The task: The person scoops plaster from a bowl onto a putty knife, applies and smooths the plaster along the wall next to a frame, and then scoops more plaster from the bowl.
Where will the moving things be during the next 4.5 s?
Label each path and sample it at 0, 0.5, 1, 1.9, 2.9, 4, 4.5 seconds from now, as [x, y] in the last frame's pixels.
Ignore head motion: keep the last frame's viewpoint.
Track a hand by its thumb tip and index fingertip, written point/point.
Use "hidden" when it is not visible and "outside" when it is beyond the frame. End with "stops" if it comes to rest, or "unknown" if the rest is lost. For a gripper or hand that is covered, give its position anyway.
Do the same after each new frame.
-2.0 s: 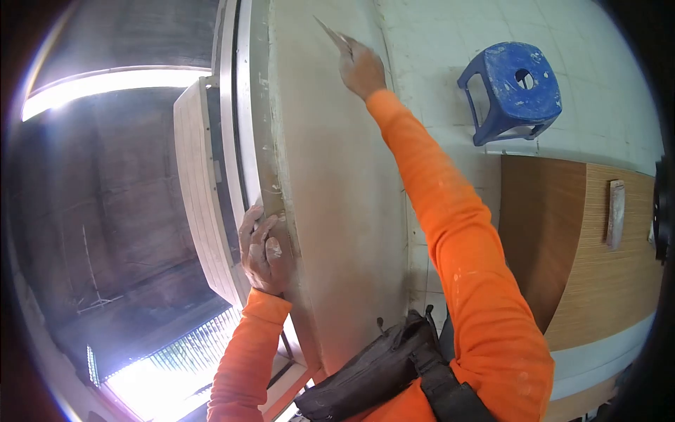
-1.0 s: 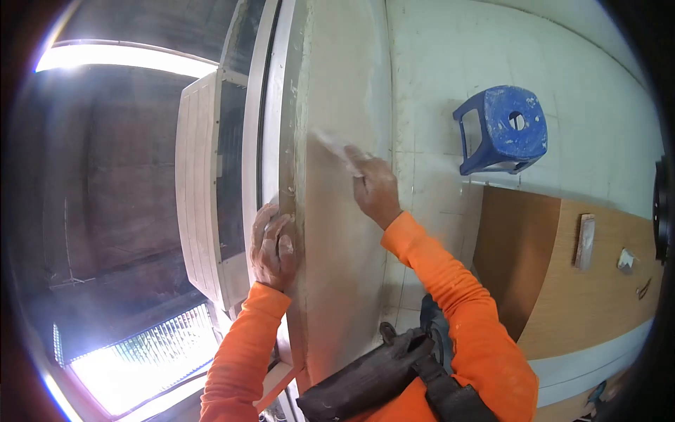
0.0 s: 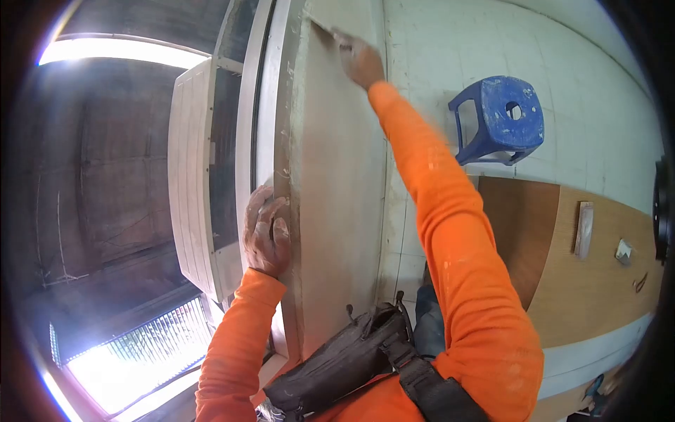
wide plaster-covered scraper: [327, 37] [376, 221] [318, 199] [337, 288] [354, 264] [363, 194] [308, 336]
left hand: [279, 219]/[281, 203] [268, 212]/[272, 196] [258, 199]/[263, 180] [246, 197]/[255, 179] [243, 198]/[253, 179] [249, 194]/[252, 175] [243, 190]/[250, 172]
right hand: [344, 47]/[337, 33] [384, 236]/[381, 217] [331, 223]/[325, 205] [343, 305]/[336, 287] [355, 286]/[352, 268] [360, 201]/[363, 189] [325, 352]/[319, 339]

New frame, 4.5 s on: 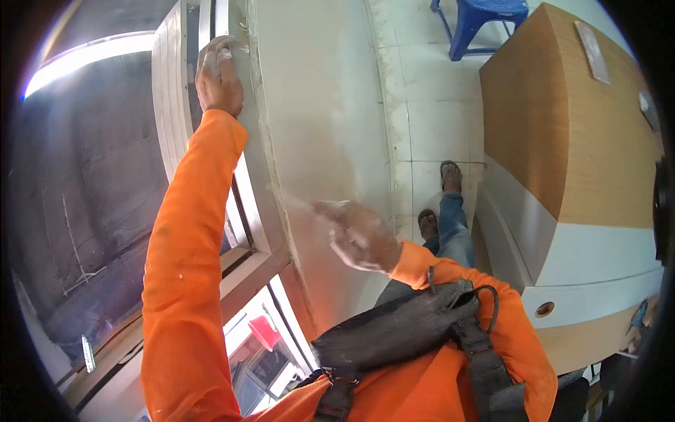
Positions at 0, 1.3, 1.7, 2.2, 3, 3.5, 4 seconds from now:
wide plaster-covered scraper: [306, 206] [376, 137] [361, 190] [341, 159] [344, 177] [352, 147] [351, 205]
left hand: [221, 52]/[230, 41] [220, 43]/[224, 29] [216, 45]/[221, 32] stops
right hand: [333, 233]/[318, 203] [384, 156]/[383, 148] [369, 207]/[364, 191] [335, 172]/[336, 163] [357, 199]/[352, 184] [350, 155]/[351, 153] [352, 226]/[345, 203]

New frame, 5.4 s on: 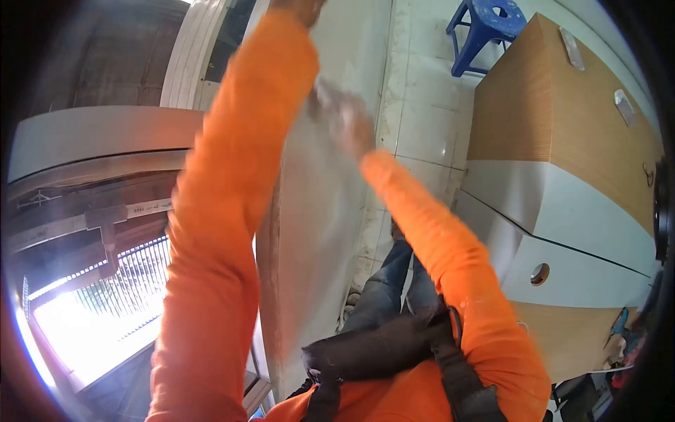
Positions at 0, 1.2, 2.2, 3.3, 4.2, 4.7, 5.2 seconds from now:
wide plaster-covered scraper: hidden [333, 183] [369, 142] [354, 288] [406, 357] [387, 384] [371, 340]
narrow putty knife: hidden [495, 358] [495, 358] [495, 358] [495, 358] [495, 358] [493, 323]

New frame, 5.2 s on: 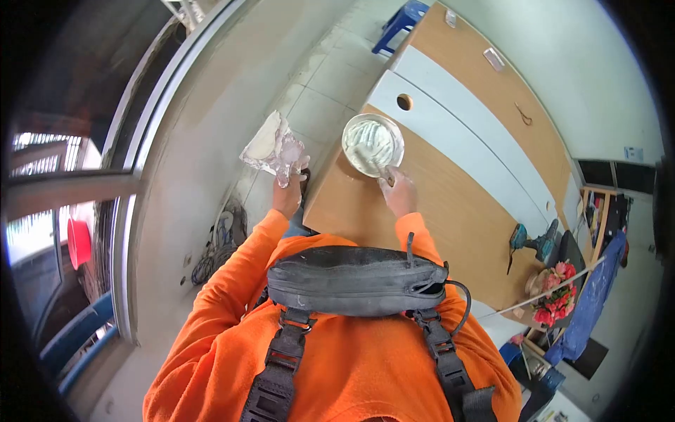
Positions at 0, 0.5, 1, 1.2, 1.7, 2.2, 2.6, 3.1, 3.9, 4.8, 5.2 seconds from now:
wide plaster-covered scraper: [274, 148] [336, 99] [337, 99] [340, 96] [350, 94] [350, 92] [349, 94] [355, 99] [354, 118] [377, 119] [356, 102]
narrow putty knife: [382, 169] [381, 137] [376, 156] [372, 139] [373, 148] [377, 160] [373, 167] [388, 157] [393, 149] [367, 184] [357, 180]
bowl of plaster: [372, 145] [372, 145] [375, 133] [374, 131] [377, 130] [377, 129] [376, 133] [375, 134] [374, 139] [385, 149] [380, 146]
left hand: [297, 169]/[302, 157] [348, 115]/[349, 117] [349, 115]/[350, 118] [351, 114]/[354, 114] [354, 113]/[357, 110] [355, 112]/[358, 108] [354, 114]/[357, 108] [355, 118]/[359, 109] [356, 127]/[358, 112] [375, 142]/[375, 126] [365, 123]/[362, 120]
right hand: [384, 176]/[391, 168] [382, 139]/[385, 132] [379, 173]/[377, 158] [371, 151]/[374, 131] [375, 163]/[375, 145] [381, 175]/[384, 162] [375, 177]/[376, 162] [388, 172]/[392, 158] [397, 178]/[401, 167] [377, 199]/[374, 191] [366, 193]/[358, 185]

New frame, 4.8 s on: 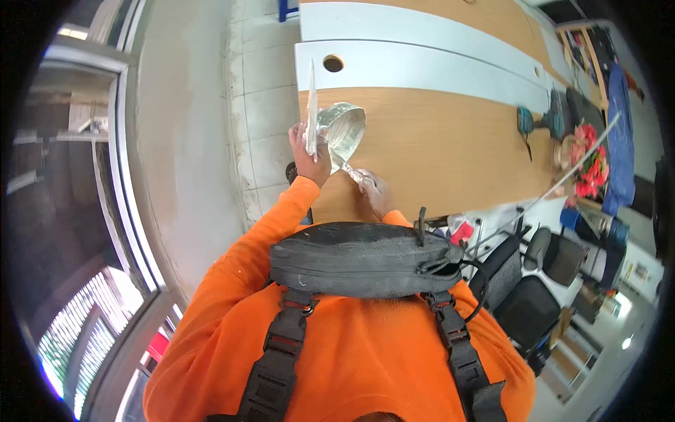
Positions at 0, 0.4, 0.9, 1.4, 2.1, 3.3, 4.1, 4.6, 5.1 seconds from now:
wide plaster-covered scraper: [312, 111] [281, 109] [261, 124] [245, 148] [296, 279] [255, 144] [259, 134] stops
narrow putty knife: [347, 169] [334, 174] [364, 158] [327, 115] [338, 250] [320, 143] [312, 155] [314, 170] [321, 155]
bowl of plaster: [339, 135] [332, 134] [327, 142] [327, 142] [327, 142] [325, 142] [323, 141] [326, 138] [324, 145]
left hand: [325, 135]/[315, 118] [303, 123]/[301, 119] [281, 138]/[282, 132] [237, 179]/[238, 153] [281, 316]/[269, 275] [270, 151]/[268, 147] [274, 139]/[272, 134] [280, 141]/[279, 138] [273, 142]/[272, 134]
right hand: [364, 178]/[357, 170] [350, 181]/[338, 178] [378, 164]/[365, 163] [362, 129]/[340, 122] [383, 237]/[363, 230] [318, 141]/[319, 136] [321, 159]/[310, 150] [328, 184]/[316, 173] [333, 161]/[321, 148]

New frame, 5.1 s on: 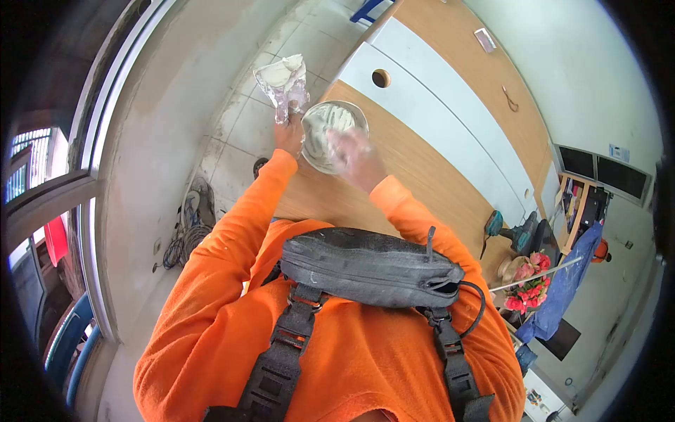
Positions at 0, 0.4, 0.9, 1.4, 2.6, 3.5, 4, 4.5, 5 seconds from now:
wide plaster-covered scraper: [284, 85] [283, 86] [291, 84] [283, 88] [323, 93] [276, 106] [259, 172] [259, 239] [252, 222]
narrow putty knife: [331, 141] [346, 140] [353, 150] [351, 170] [349, 180] [372, 177] [365, 153] [318, 213] [378, 166]
bowl of plaster: [333, 136] [334, 137] [336, 136] [335, 136] [348, 142] stops
left hand: [294, 103]/[296, 96] [294, 104]/[295, 99] [300, 106]/[301, 102] [298, 109]/[295, 102] [330, 118]/[323, 108] [290, 120]/[278, 112] [225, 190]/[235, 161] [223, 259]/[235, 215] [217, 247]/[231, 225]
right hand: [338, 153]/[336, 135] [353, 159]/[350, 144] [360, 158]/[360, 145] [355, 179]/[355, 168] [362, 193]/[355, 187] [384, 186]/[377, 185] [403, 191]/[382, 167] [365, 235]/[356, 212] [385, 178]/[384, 165]

